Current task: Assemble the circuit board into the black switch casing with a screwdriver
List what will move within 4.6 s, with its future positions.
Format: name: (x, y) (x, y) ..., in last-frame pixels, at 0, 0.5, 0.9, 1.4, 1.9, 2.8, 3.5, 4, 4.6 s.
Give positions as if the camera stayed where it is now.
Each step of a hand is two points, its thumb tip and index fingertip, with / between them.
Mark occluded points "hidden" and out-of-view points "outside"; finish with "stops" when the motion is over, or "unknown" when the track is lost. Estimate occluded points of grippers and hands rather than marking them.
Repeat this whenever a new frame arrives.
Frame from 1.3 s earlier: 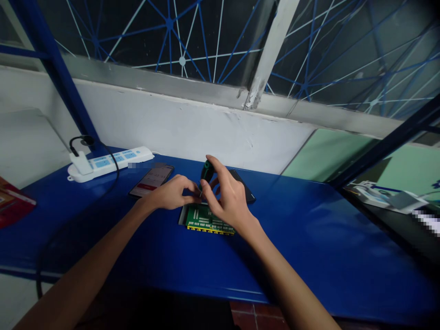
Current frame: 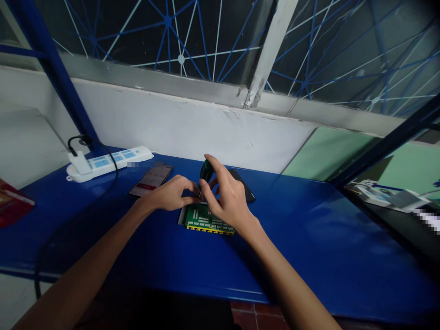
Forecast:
green and black screwdriver: (206, 173) (205, 173) (205, 173) (205, 174) (203, 175) (204, 175) (204, 175) (251, 170) (260, 195)
green circuit board with yellow ports on black base: (206, 218) (206, 218) (206, 218) (207, 218) (206, 219) (207, 219) (206, 219) (209, 218) (215, 215)
left hand: (198, 200)/(199, 205) (199, 199)/(200, 204) (200, 199)/(200, 201) (198, 198)/(197, 205) (198, 199)/(198, 206) (199, 201)/(200, 205) (200, 203)/(202, 205) (209, 220)/(214, 201) (215, 232)/(221, 207)
right hand: (205, 183)/(206, 155) (205, 183)/(205, 156) (205, 184)/(205, 156) (204, 184)/(205, 156) (204, 183)/(203, 158) (203, 183)/(202, 156) (202, 181)/(202, 160) (252, 158)/(256, 148) (253, 187)/(259, 186)

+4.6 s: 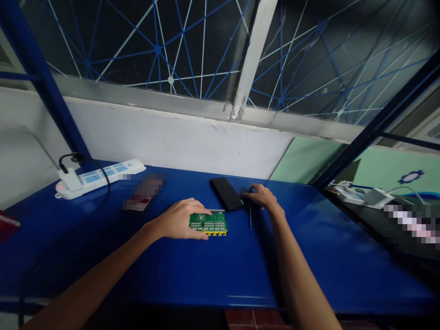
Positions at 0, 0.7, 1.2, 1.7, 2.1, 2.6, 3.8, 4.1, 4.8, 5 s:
green circuit board with yellow ports on black base: (206, 224) (214, 185) (244, 176) (262, 173) (261, 173) (233, 179) (205, 200) stops
black switch casing cover: (227, 193) (227, 193) (227, 193) (229, 196) (231, 198) (202, 183) (190, 202) stops
left hand: (207, 241)/(212, 215) (212, 168)/(222, 177) (235, 156)/(237, 170) unknown
right hand: (243, 194)/(248, 192) (254, 172)/(248, 187) (253, 171)/(255, 187) (268, 169)/(270, 187) (267, 169)/(270, 186) (243, 173)/(242, 188) (210, 192)/(216, 206) stops

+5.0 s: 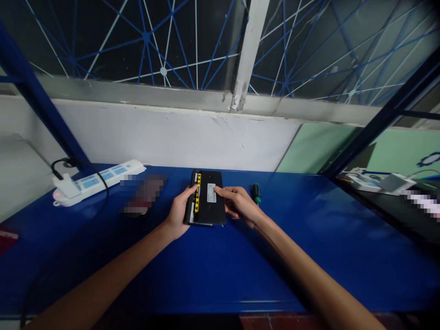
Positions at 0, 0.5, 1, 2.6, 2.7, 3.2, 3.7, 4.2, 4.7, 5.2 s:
green and black screwdriver: (257, 198) (257, 198) (257, 198) (257, 198) (257, 198) (257, 198) (257, 198) (257, 198) (256, 197) (253, 184)
green circuit board with yellow ports on black base: (210, 198) (208, 199) (206, 201) (206, 203) (207, 203) (211, 202) (212, 197) (203, 196) (194, 200) (195, 226)
black switch casing cover: (192, 201) (191, 202) (194, 201) (199, 202) (200, 202) (208, 202) (213, 199) (207, 193) (193, 192) (197, 215)
left hand: (199, 186)/(208, 182) (197, 187)/(209, 184) (196, 185)/(212, 189) (198, 186)/(217, 198) (198, 186)/(219, 198) (209, 190)/(217, 185) (217, 198)/(220, 183) (212, 204)/(216, 186) (202, 202)/(189, 189) (206, 236)/(200, 205)
right hand: (215, 188)/(222, 202) (214, 189)/(221, 204) (211, 192)/(220, 208) (213, 193)/(223, 211) (217, 190)/(225, 207) (213, 189)/(215, 192) (214, 190)/(219, 193) (217, 188)/(212, 191) (248, 187)/(260, 187) (254, 173)/(258, 174)

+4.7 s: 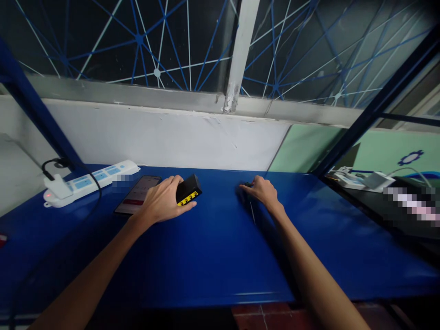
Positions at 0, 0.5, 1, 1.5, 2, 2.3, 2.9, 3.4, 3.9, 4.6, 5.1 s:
green and black screwdriver: (248, 196) (245, 183) (224, 177) (222, 180) (216, 179) (216, 179) (215, 180) (220, 178) (227, 174) (245, 164) (241, 167)
green circuit board with yellow ports on black base: (187, 199) (188, 224) (183, 229) (183, 229) (183, 229) (183, 229) (183, 229) (183, 229) (183, 229) (163, 229) (170, 223)
black switch casing cover: (186, 191) (190, 213) (190, 216) (185, 217) (185, 217) (185, 217) (185, 217) (185, 217) (185, 217) (189, 204) (187, 198)
left hand: (195, 201)/(183, 188) (198, 234)/(194, 204) (201, 229)/(193, 207) (197, 201)/(191, 203) (190, 192)/(187, 194) (187, 191)/(188, 193) (186, 192)/(189, 193) (190, 193)/(192, 195) (197, 202)/(196, 185) (205, 216)/(205, 185) (201, 206)/(200, 176)
right hand: (241, 186)/(253, 186) (246, 172)/(250, 174) (227, 174)/(237, 172) (223, 177)/(233, 175) (225, 173)/(234, 173) (224, 174)/(234, 173) (224, 175)/(233, 172) (228, 171)/(233, 170) (235, 167)/(236, 167) (257, 157)/(257, 160) (253, 159)/(252, 160)

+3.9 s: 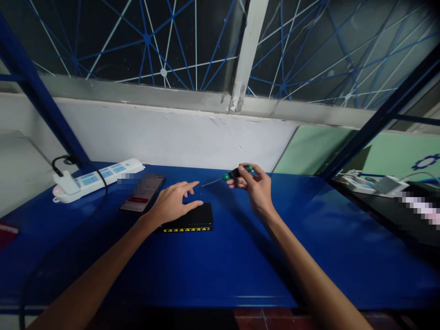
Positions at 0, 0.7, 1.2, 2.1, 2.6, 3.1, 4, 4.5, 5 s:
green and black screwdriver: (232, 174) (250, 165) (246, 168) (242, 170) (240, 182) stops
green circuit board with yellow ports on black base: (187, 228) (167, 227) (174, 222) (173, 222) hidden hidden hidden hidden hidden
black switch casing cover: (188, 217) (193, 204) (191, 197) (190, 197) (195, 205) stops
left hand: (200, 201)/(200, 184) (208, 216)/(209, 185) (205, 205)/(205, 176) (206, 206)/(206, 177) (209, 216)/(210, 187) (209, 216)/(210, 188) stops
right hand: (240, 167)/(241, 167) (263, 157)/(262, 161) (259, 160)/(258, 161) (253, 162)/(253, 162) (245, 166)/(248, 178) (239, 173)/(245, 180) (245, 175)/(245, 172) (246, 170)/(243, 177) (247, 169)/(245, 174)

